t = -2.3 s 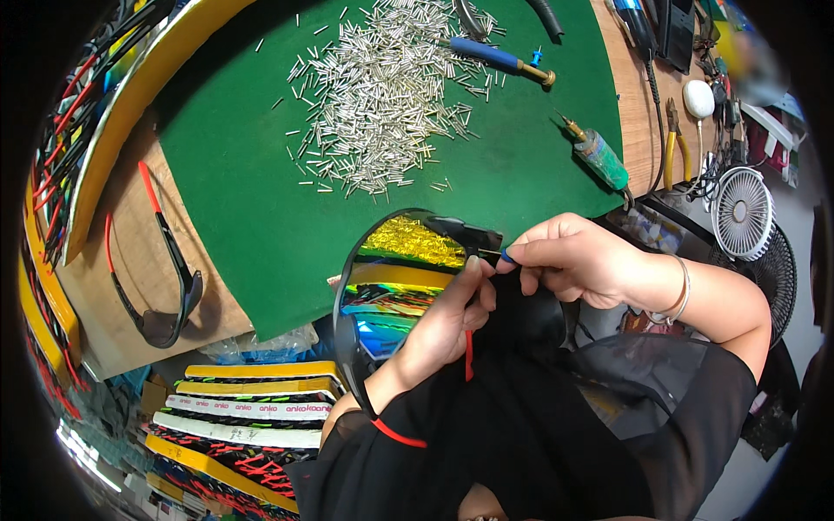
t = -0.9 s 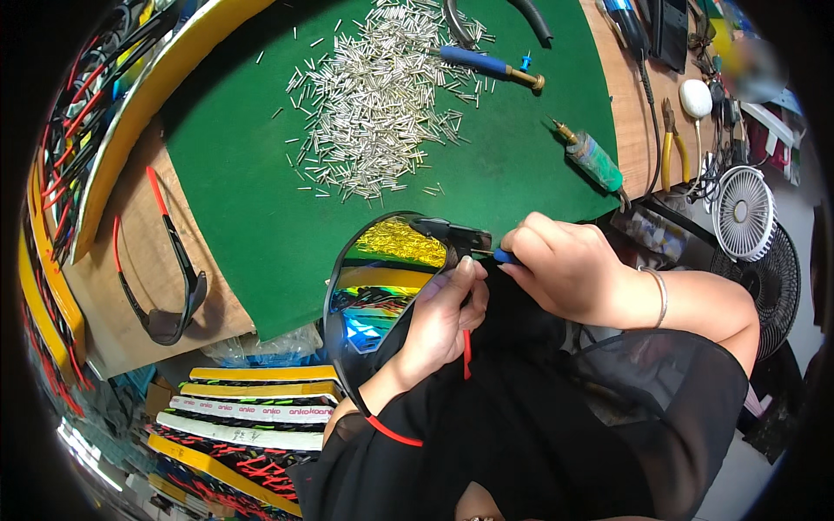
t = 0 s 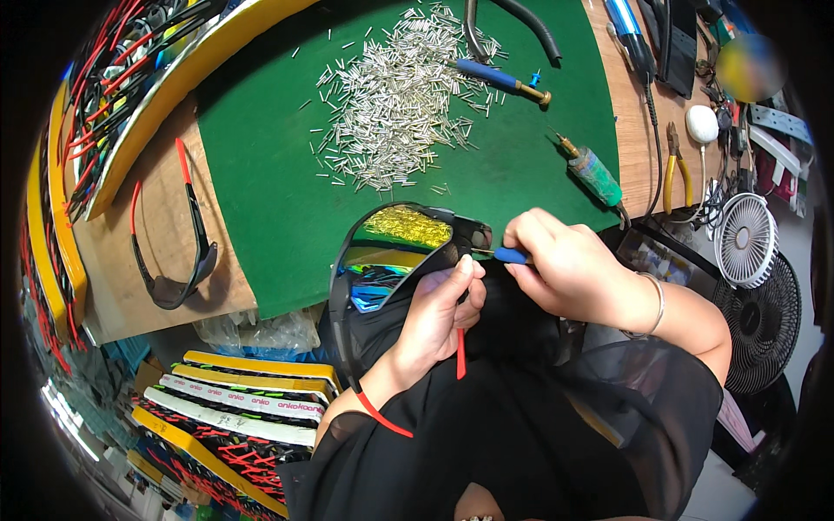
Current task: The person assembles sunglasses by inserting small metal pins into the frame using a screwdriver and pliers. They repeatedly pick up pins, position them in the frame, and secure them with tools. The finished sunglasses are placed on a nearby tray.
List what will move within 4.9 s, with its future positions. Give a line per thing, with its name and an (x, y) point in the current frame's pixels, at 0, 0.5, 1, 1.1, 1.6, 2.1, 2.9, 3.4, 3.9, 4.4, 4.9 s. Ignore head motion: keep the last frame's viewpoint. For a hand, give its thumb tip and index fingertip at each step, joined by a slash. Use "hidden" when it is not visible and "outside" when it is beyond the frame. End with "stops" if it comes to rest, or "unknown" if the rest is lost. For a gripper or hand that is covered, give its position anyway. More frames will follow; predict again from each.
blue screwdriver with brass end: (513, 257) (499, 253) (514, 259) (495, 255) (516, 260) (494, 254) (502, 257) (494, 256) (497, 255) (513, 259) (502, 257)

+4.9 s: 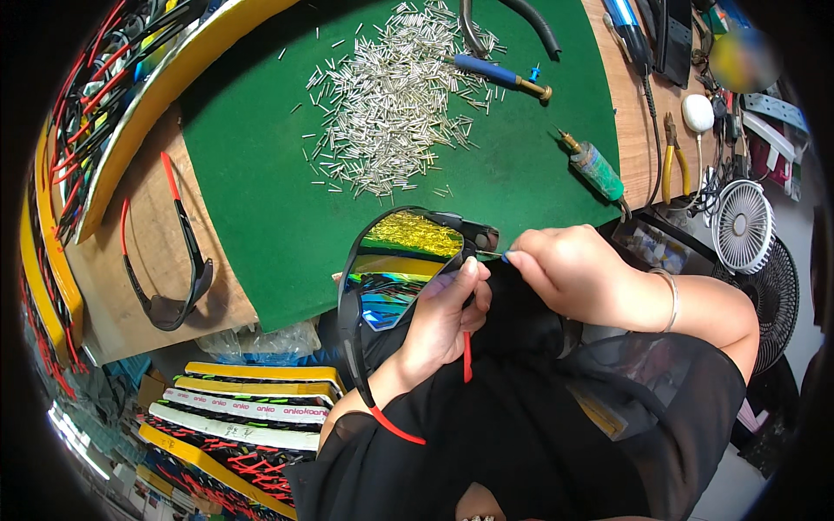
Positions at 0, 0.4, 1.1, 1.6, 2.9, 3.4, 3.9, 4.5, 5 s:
black sunglasses with mirrored lens and red tips: (399, 262) (401, 261) (399, 262) (395, 263) (397, 262) (398, 262) (400, 262) (398, 260) (371, 224)
blue screwdriver with brass end: (506, 257) (504, 256) (506, 258) (519, 260) (522, 259) (503, 256) (523, 259) (522, 258) (561, 220)
right hand: (522, 277)/(527, 260) (517, 264)/(526, 257) (513, 268)/(526, 259) (511, 259)/(525, 257) (516, 271)/(529, 252) (519, 265)/(533, 251) (522, 269)/(529, 251) (519, 267)/(531, 252) (565, 231)/(559, 202)

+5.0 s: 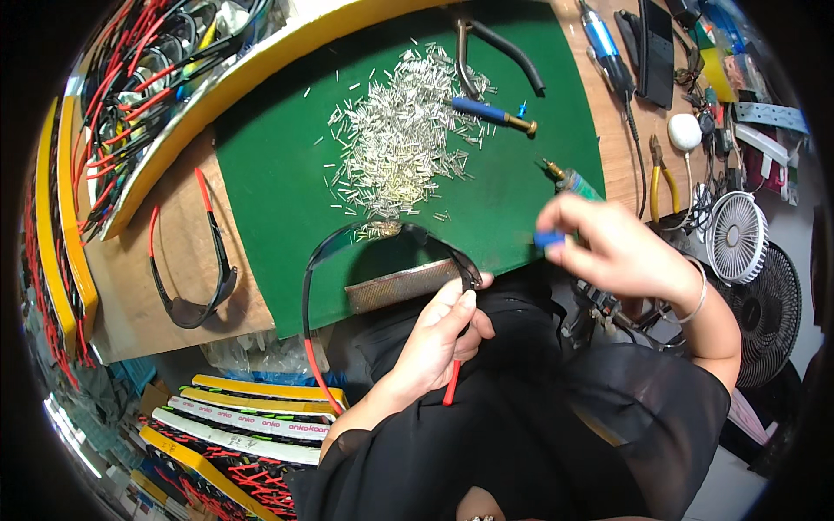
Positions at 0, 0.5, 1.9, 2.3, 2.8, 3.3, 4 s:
black sunglasses with mirrored lens and red tips: (384, 241) (392, 291) (435, 290) (438, 288) (448, 288) (447, 297) (385, 270)
blue screwdriver with brass end: (551, 238) hidden (442, 104) stops
yellow-handled pliers: (661, 175) (661, 175) (517, 295) (518, 294) (517, 288) (519, 297) (505, 289)
left hand: (472, 291)/(488, 284) (426, 268)/(439, 258) (425, 263)/(441, 251) (409, 263)/(433, 252) (432, 261)/(444, 256) (426, 259)/(446, 253) (416, 244)/(437, 252)
right hand: (555, 248)/(549, 222) (446, 119)/(439, 95) (499, 309)/(489, 283) (498, 305)/(491, 283) (498, 304)/(490, 286) (504, 316)/(495, 297) (510, 307)/(507, 278)

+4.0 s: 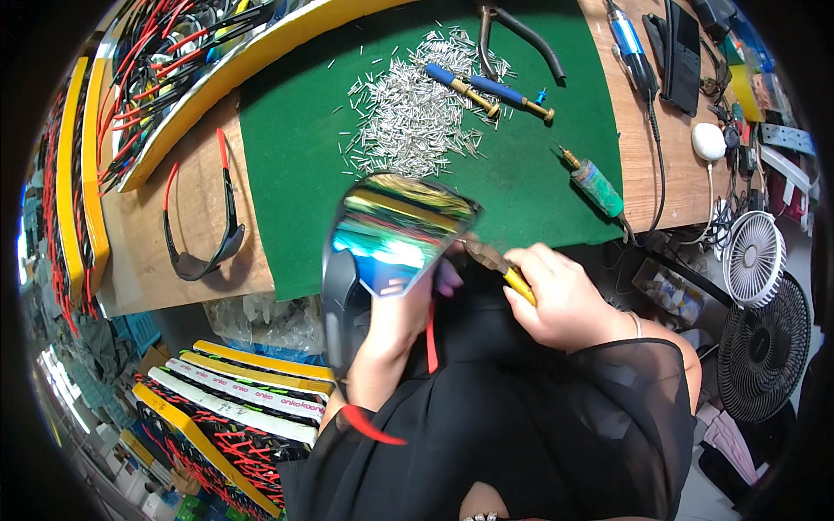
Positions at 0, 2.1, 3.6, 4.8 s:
black sunglasses with mirrored lens and red tips: (391, 241) (501, 238) (366, 261) (389, 256)
yellow-handled pliers: (509, 272) (679, 180) stops
left hand: (424, 218)/(445, 229) (478, 264)/(494, 255) (437, 247)/(463, 252) (448, 242)/(470, 250)
right hand: (514, 295)/(513, 265) (508, 226)/(500, 222) (508, 209)/(496, 170) (507, 190)/(486, 154)

